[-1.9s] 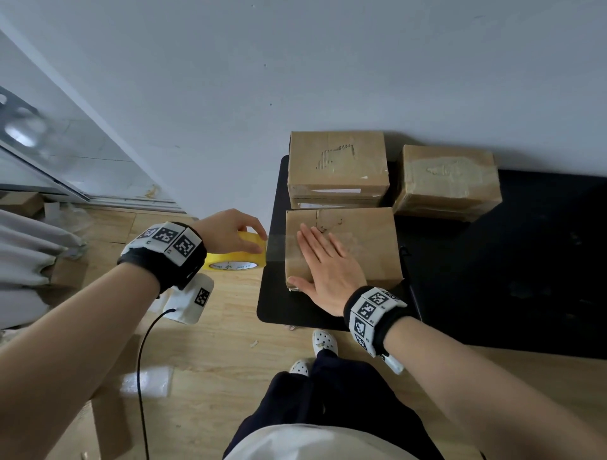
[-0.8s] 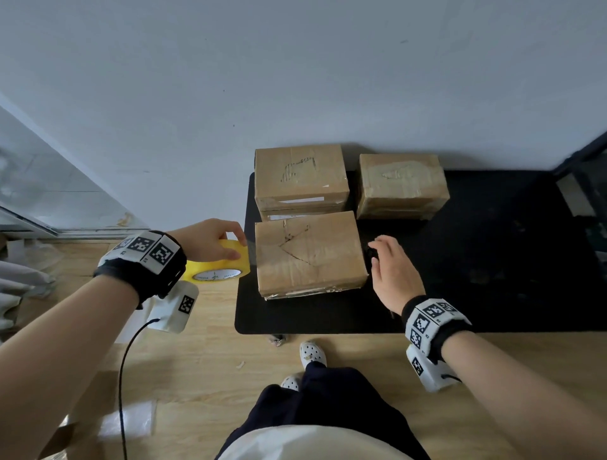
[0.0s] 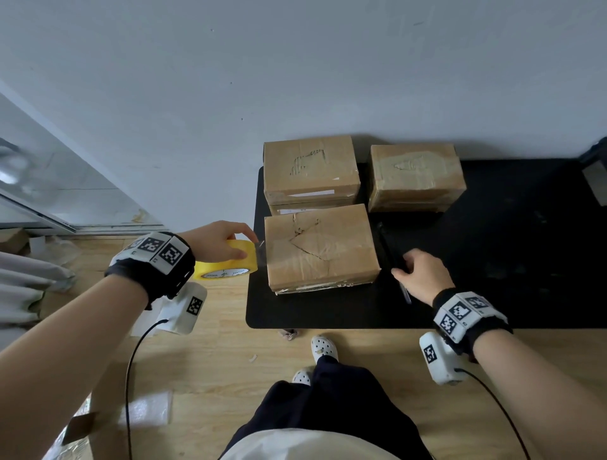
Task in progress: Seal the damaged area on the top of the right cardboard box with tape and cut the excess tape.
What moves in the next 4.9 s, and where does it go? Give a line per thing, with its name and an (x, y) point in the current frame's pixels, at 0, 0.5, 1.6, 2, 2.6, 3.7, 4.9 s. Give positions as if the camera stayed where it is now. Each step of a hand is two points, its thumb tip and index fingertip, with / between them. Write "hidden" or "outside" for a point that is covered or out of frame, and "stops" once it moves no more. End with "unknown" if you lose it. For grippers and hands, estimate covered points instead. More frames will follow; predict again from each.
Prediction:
black utility knife: (396, 264) (321, 271) (304, 299) (386, 244) (389, 281) hidden hidden
right hand: (393, 269)/(401, 262) (327, 277)/(318, 272) (302, 294)/(298, 307) (381, 248)/(383, 238) (379, 279)/(393, 273) (270, 283)/(266, 242) (281, 257)/(284, 240)

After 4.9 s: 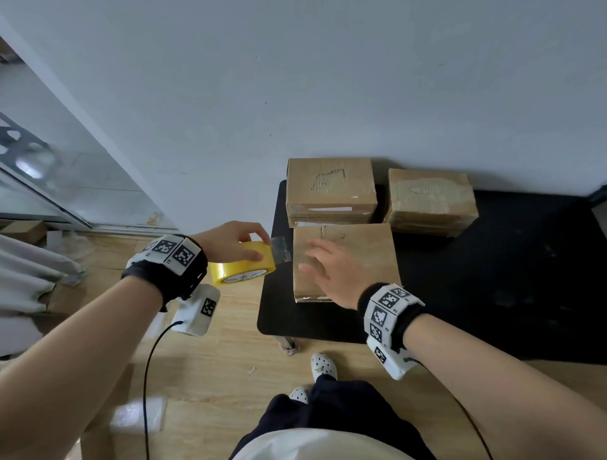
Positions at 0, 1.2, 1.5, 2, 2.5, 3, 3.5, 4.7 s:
yellow tape roll: (243, 265) (257, 248) (254, 246) (257, 247) stops
left hand: (262, 256)/(270, 244) (275, 237)/(263, 243) (275, 239)/(273, 230) (279, 240)/(278, 232) (280, 239)/(280, 230) (282, 233)/(284, 230) stops
right hand: (300, 265)/(303, 250) (349, 226)/(351, 227) (347, 228)/(348, 228) (347, 229)/(355, 222) (347, 230)/(368, 226) (304, 263)/(307, 226) (317, 260)/(324, 223) (398, 293)/(411, 287)

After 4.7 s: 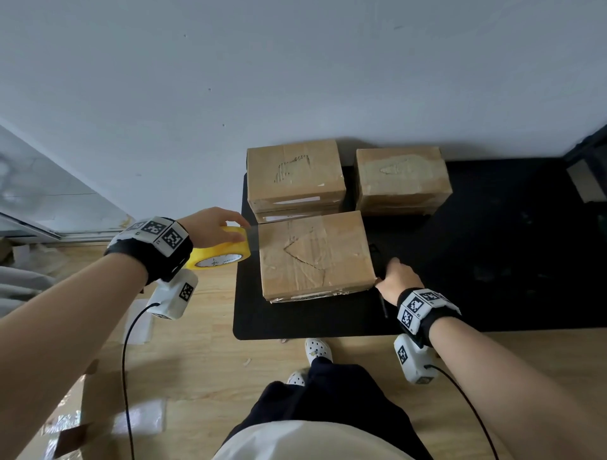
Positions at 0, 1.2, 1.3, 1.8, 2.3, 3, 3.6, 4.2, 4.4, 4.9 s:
black utility knife: (379, 280) (343, 243) (334, 247) (312, 249) (296, 262) (287, 256) (284, 265) (371, 221) (382, 245) (378, 266)
right hand: (376, 280)/(389, 272) (332, 243)/(336, 246) (325, 248)/(327, 251) (302, 269)/(299, 256) (295, 274)/(291, 261) (287, 273)/(286, 261) (289, 280)/(286, 265) (377, 233)/(373, 230) (381, 252)/(387, 245) (373, 275)/(383, 262)

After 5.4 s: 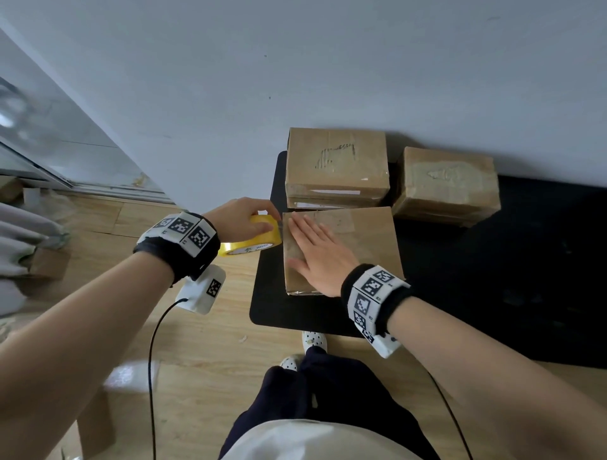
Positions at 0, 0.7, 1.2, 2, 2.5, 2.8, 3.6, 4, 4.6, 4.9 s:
yellow tape roll: (251, 237) (252, 235) (221, 243) (249, 256) (255, 254) (253, 264) (264, 258) (257, 263) (228, 257) (228, 252)
left hand: (272, 223)/(281, 219) (270, 223)/(278, 220) (240, 230)/(250, 221) (266, 240)/(278, 232) (275, 232)/(289, 223) (272, 242)/(286, 234) (277, 254)/(252, 253) (274, 250)/(249, 251) (249, 243)/(233, 255) (250, 238)/(236, 248)
right hand: (287, 256)/(291, 217) (278, 260)/(285, 221) (289, 249)/(305, 208) (320, 243)/(324, 231) (297, 245)/(296, 235) (295, 250)/(293, 247) (301, 226)/(298, 226) (320, 215)/(319, 217) (351, 240)/(350, 240) (346, 232)/(345, 239)

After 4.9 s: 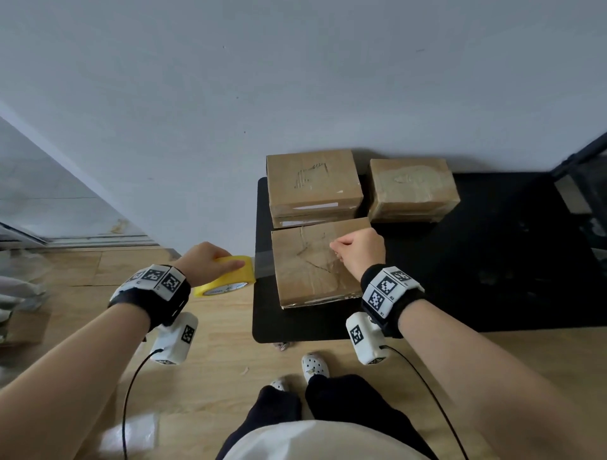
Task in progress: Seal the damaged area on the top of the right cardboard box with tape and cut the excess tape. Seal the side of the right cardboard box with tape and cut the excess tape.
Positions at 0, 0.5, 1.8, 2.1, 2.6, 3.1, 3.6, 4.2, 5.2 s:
yellow tape roll: (225, 276) (230, 279) (229, 279) (229, 280) (192, 255) (220, 218) (342, 204) (258, 217) (259, 238)
cardboard box with triangular tear and shipping label: (323, 263) (323, 263) (323, 263) (323, 263) (290, 267) (298, 250) (351, 253) (355, 250) (346, 248)
left hand: (244, 259)/(232, 271) (248, 262)/(230, 275) (249, 261)/(237, 271) (239, 271)/(230, 279) (220, 242)/(190, 246) (256, 207)/(224, 208) (347, 177)/(320, 191) (299, 207)/(263, 208) (281, 229)/(274, 228)
right hand: (332, 241)/(331, 247) (334, 237)/(344, 229) (275, 307)/(277, 233) (294, 307)/(269, 235) (266, 298)/(257, 221) (288, 277)/(286, 191) (373, 292)/(371, 199) (384, 286)/(380, 194) (311, 272)/(325, 201)

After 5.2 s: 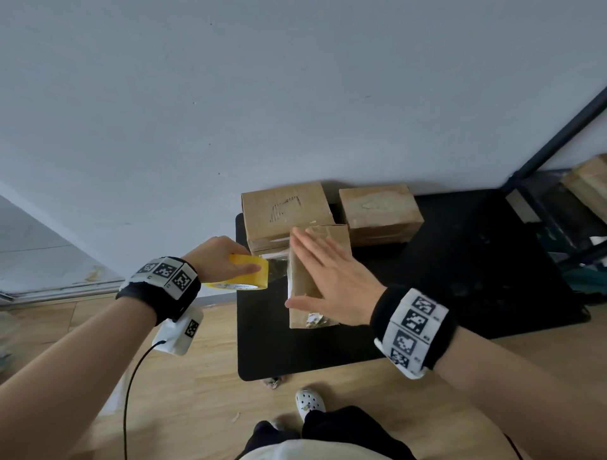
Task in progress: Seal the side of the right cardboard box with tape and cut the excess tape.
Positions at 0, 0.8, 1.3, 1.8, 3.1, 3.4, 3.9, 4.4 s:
yellow tape roll: (238, 273) (237, 276) (226, 275) (237, 263) (259, 277) (182, 282) (198, 292) (199, 297)
cardboard box with triangular tear and shipping label: (320, 276) (319, 276) (315, 281) (293, 286) (295, 295) (293, 295) (295, 292) (290, 292)
left hand: (258, 263)/(252, 262) (256, 264)/(249, 265) (246, 259)/(227, 270) (263, 247)/(235, 255) (279, 267)/(256, 273) (220, 274)/(189, 282) (220, 283)/(209, 278) (220, 283)/(212, 280)
right hand: (288, 302)/(296, 234) (302, 290)/(319, 222) (301, 315)/(294, 250) (312, 311)/(301, 232) (322, 325)/(316, 252) (323, 326)/(315, 253) (326, 324)/(315, 251) (280, 319)/(283, 258)

